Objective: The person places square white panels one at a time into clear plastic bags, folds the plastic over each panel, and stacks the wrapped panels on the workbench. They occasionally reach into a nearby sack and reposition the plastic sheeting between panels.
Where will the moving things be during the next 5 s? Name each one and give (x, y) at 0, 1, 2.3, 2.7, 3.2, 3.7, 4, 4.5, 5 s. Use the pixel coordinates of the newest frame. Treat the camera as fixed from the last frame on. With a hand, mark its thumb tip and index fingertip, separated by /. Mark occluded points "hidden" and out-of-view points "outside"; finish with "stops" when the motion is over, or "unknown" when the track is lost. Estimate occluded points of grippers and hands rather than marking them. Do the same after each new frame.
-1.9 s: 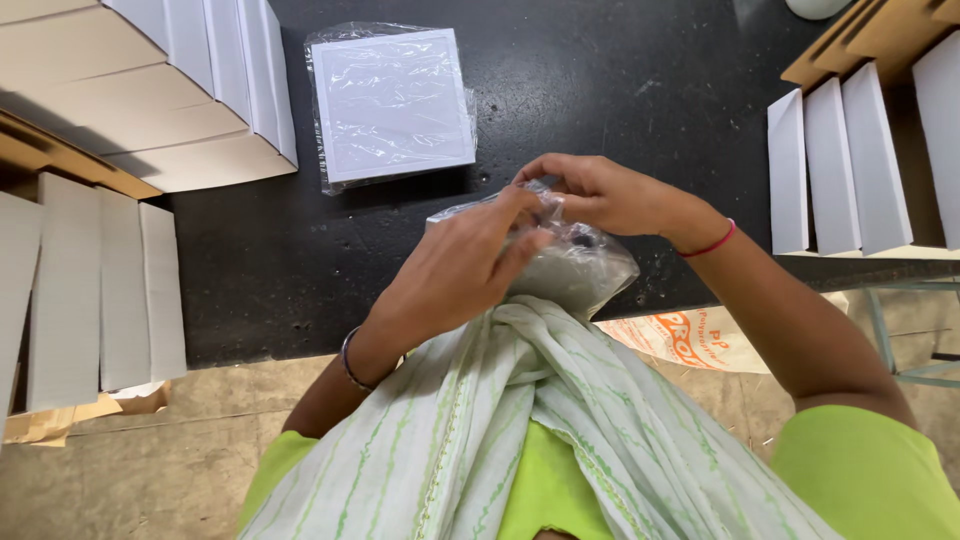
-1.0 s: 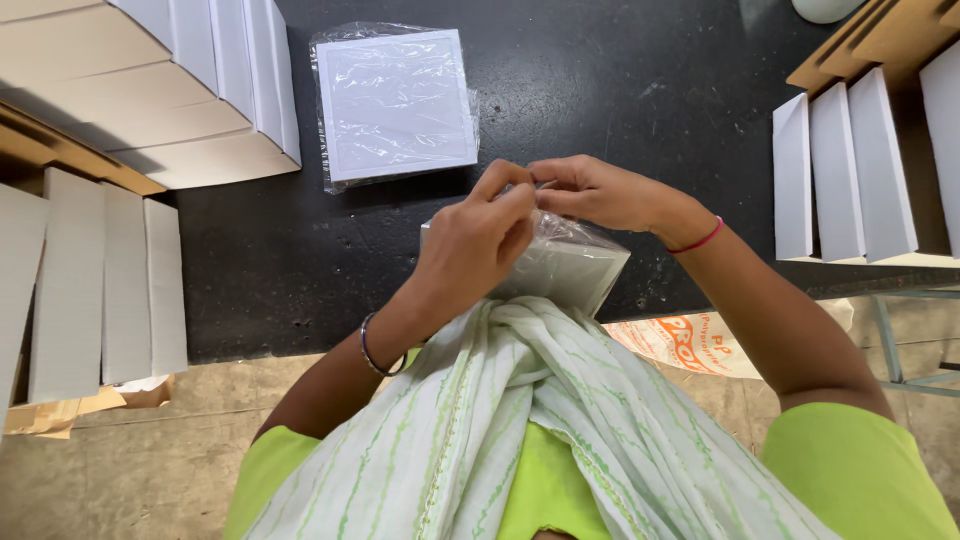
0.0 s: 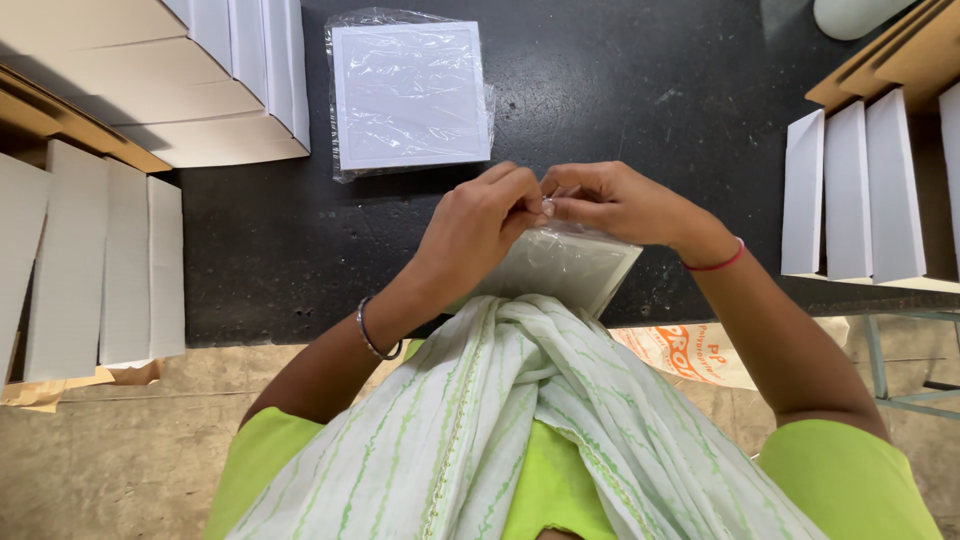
square white panel in clear plastic wrap: (549, 264) (357, 165) (346, 144) stops
square white panel with ribbed back: hidden hidden hidden outside (658, 18) (574, 224) (508, 322) (462, 351) (405, 376)
square white panel with ribbed back: hidden hidden (591, 25) outside (677, 13) (586, 230) (522, 329) (582, 368) (525, 351)
left hand: (541, 216)/(530, 207) (337, 254)/(382, 241) (322, 245)/(327, 233) (424, 283)/(412, 272) (419, 317)/(411, 308) (421, 336)/(415, 322) (444, 323)/(449, 313) (402, 361)/(407, 354) (345, 404)/(350, 381)
right hand: (548, 208)/(544, 211) (378, 224)/(364, 220) (536, 164)/(533, 150) outside (666, 42)/(679, 13) (607, 272)/(608, 253) (569, 354)/(561, 338) (656, 408)/(650, 403) (548, 386)/(544, 363)

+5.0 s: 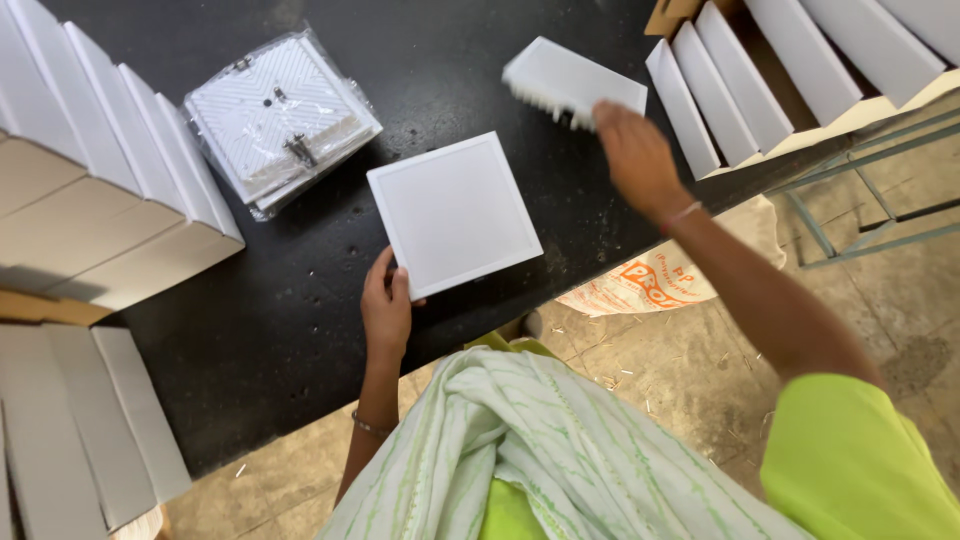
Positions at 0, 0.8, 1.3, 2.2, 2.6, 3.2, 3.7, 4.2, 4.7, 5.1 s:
square white panel with ribbed back: (454, 214) (463, 220) (546, 281) stops
square white panel with ribbed back: (576, 85) (628, 321) stops
clear plastic bag: hidden hidden hidden (440, 368) (400, 414) (429, 412) (432, 384) (369, 396) (373, 423) (366, 456)
left hand: (402, 265)/(397, 245) (432, 273)/(420, 251) (527, 286)/(476, 249) (415, 390)/(411, 360) (331, 456)/(328, 441) (503, 508)/(506, 470) (356, 429)/(348, 423) (278, 479)/(270, 473) (369, 392)/(319, 364) (476, 426)/(398, 402)

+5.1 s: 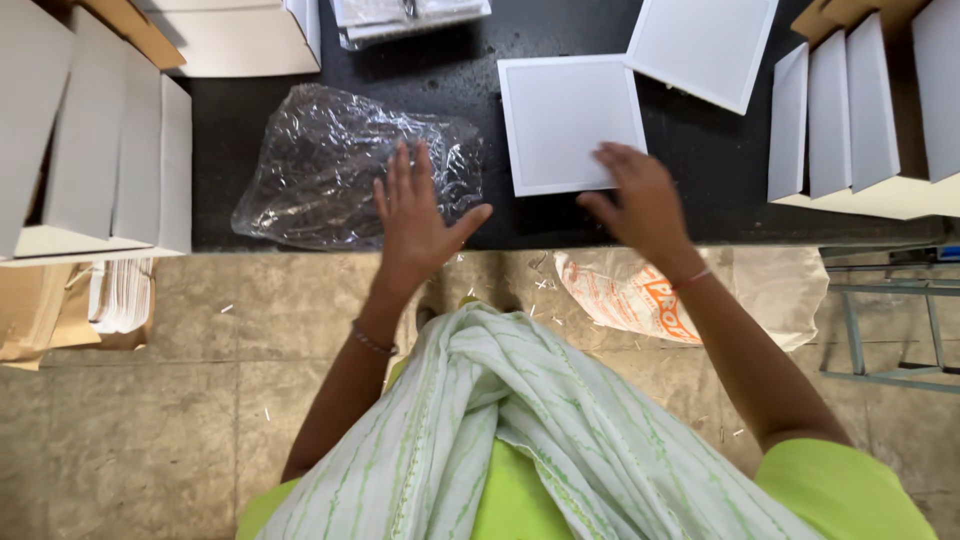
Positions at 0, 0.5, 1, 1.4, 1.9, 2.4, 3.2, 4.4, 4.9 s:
square white panel with ribbed back: (573, 125) (607, 97) (573, 216) (561, 196) (539, 208) (490, 146) (482, 99) (713, 179) (754, 161)
clear plastic bag: (357, 168) (363, 172) (372, 176) (376, 175) (401, 180) (489, 145) (489, 125) (645, 178) (662, 177)
left hand: (480, 203)/(412, 137) (434, 160)/(418, 127) (466, 170)/(450, 140) (480, 193)/(468, 161) (516, 189)/(506, 156) (580, 222)/(584, 180) (465, 167)/(503, 141) (610, 124)/(603, 126) (658, 103)/(666, 77)
right hand: (585, 197)/(599, 153) (595, 104)/(586, 92) (619, 153)/(608, 159) (626, 167)/(611, 171) (606, 184)/(598, 189) (566, 144)/(553, 138) (551, 132)/(542, 123) (662, 122)/(631, 109) (657, 105)/(623, 96)

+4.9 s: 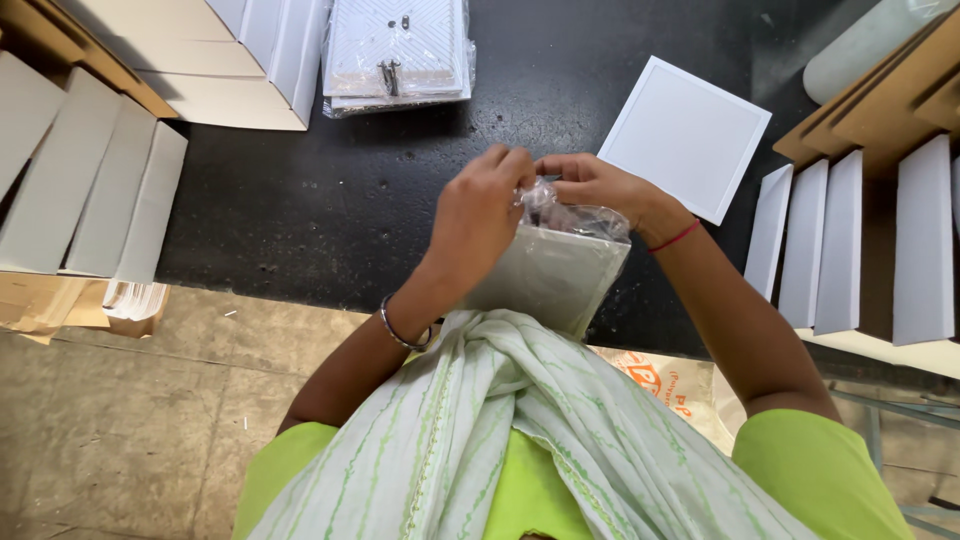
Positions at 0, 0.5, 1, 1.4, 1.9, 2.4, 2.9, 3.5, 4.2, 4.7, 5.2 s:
square white panel with ribbed back: (537, 274) (528, 276) (527, 279) (524, 274) (526, 279) (527, 278) (517, 267) (389, 28) (335, 74) stops
clear plastic bag: (537, 264) (530, 267) (529, 270) (524, 267) (527, 268) (527, 271) (516, 264) (391, 31) (338, 74) stops
left hand: (524, 198)/(522, 178) (513, 215)/(527, 190) (523, 220)/(527, 207) (608, 270)/(583, 184) (541, 213)/(529, 201) (510, 229)/(537, 222) (506, 236)/(509, 212) (315, 157)/(325, 150) (308, 185)/(318, 178) (397, 219)/(404, 212) (531, 287)/(454, 226)
right hand: (548, 195)/(522, 182) (534, 195)/(516, 188) (535, 199)/(521, 193) (537, 196)/(520, 195) (537, 189)/(515, 183) (532, 194)/(522, 194) (529, 224)/(522, 205) (479, 11)/(492, 2) (509, 60)/(528, 50) unknown

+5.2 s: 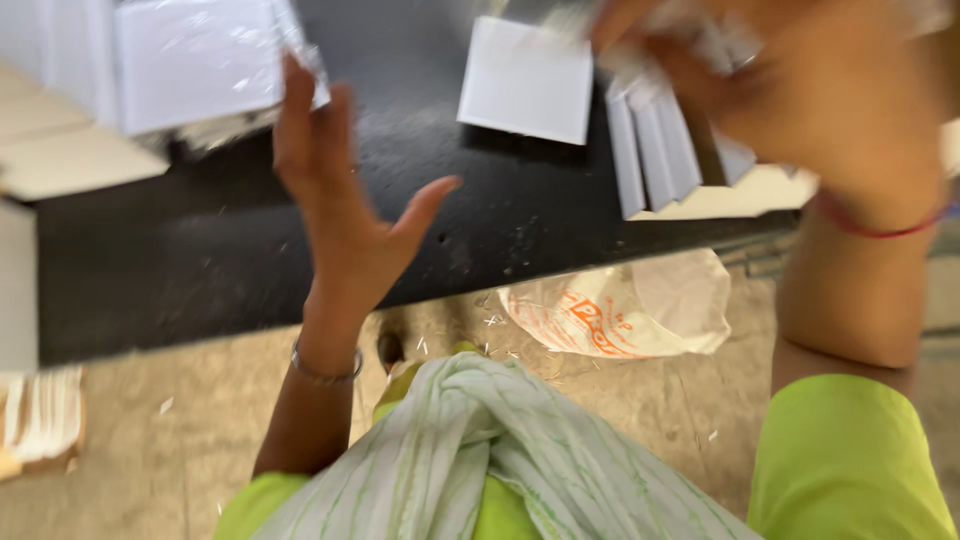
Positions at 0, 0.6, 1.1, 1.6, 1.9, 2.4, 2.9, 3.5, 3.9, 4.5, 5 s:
clear plastic bag: (630, 37) (367, 162) (324, 216) (298, 225) (292, 230) (279, 211) (330, 225) (344, 214) (324, 222) (293, 228) (336, 222)
left hand: (453, 175)/(350, 100) (230, 198)/(265, 202) (191, 202)/(206, 208) (187, 200)/(156, 201) (189, 187)/(153, 176) (379, 224)/(342, 172) (429, 240)/(430, 207) (242, 268)/(241, 277) (221, 265)/(215, 276) (318, 231)/(248, 196) (398, 266)/(396, 218)
right hand: (654, 54)/(657, 36) (473, 174)/(476, 61) (421, 186)/(422, 198) (399, 213)/(414, 210) (380, 182)/(391, 180) (399, 175)/(394, 181) (290, 185)/(263, 135) (274, 216)/(239, 149) (304, 219)/(270, 160) (353, 228)/(335, 190) (471, 213)/(453, 212)

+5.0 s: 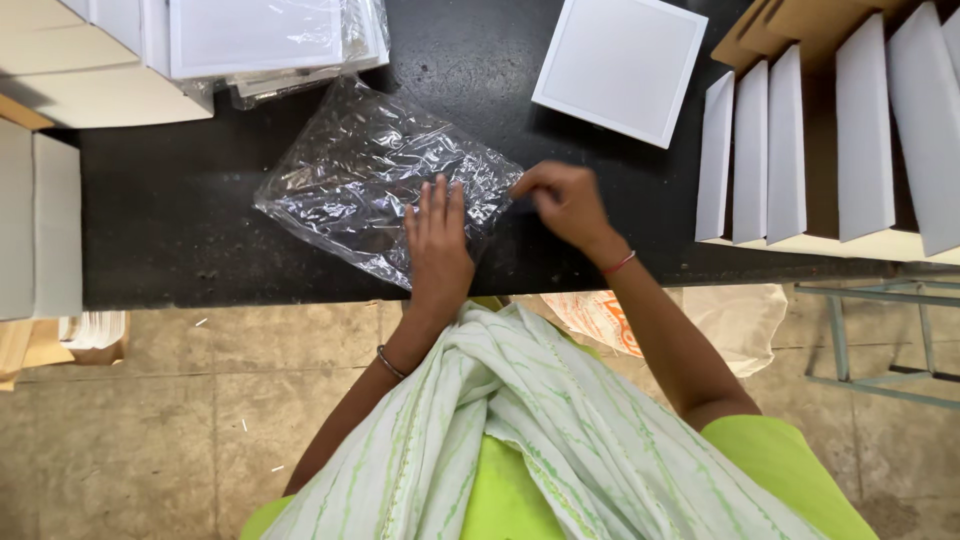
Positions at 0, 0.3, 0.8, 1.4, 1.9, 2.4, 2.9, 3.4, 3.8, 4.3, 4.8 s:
square white panel with ribbed back: (621, 63) (628, 63) (636, 68) (607, 219) (554, 223) (543, 234) (566, 223) (526, 213) (533, 181) (549, 194) (561, 283)
clear plastic bag: (390, 180) (395, 182) (402, 193) (398, 201) (378, 202) (371, 211) (414, 196) (502, 206) (545, 193) (561, 204) (565, 218)
left hand: (449, 236)/(456, 185) (451, 216)/(464, 167) (467, 189)/(470, 152) (467, 187)/(469, 152) (450, 248)/(469, 186) (460, 240)/(474, 183) (490, 247)/(496, 195) (594, 264)/(614, 212) (574, 312)/(600, 272) (536, 240)/(567, 214) (518, 227)/(513, 210)
right hand: (537, 191)/(518, 187) (586, 123)/(598, 78) (581, 84)/(590, 31) (685, 157)/(672, 161) (628, 195)/(615, 197) (616, 202)/(603, 203) (641, 210)/(629, 204) (617, 210)/(600, 210) (591, 194)/(592, 180) (613, 192)/(602, 190) (667, 167)/(647, 162)

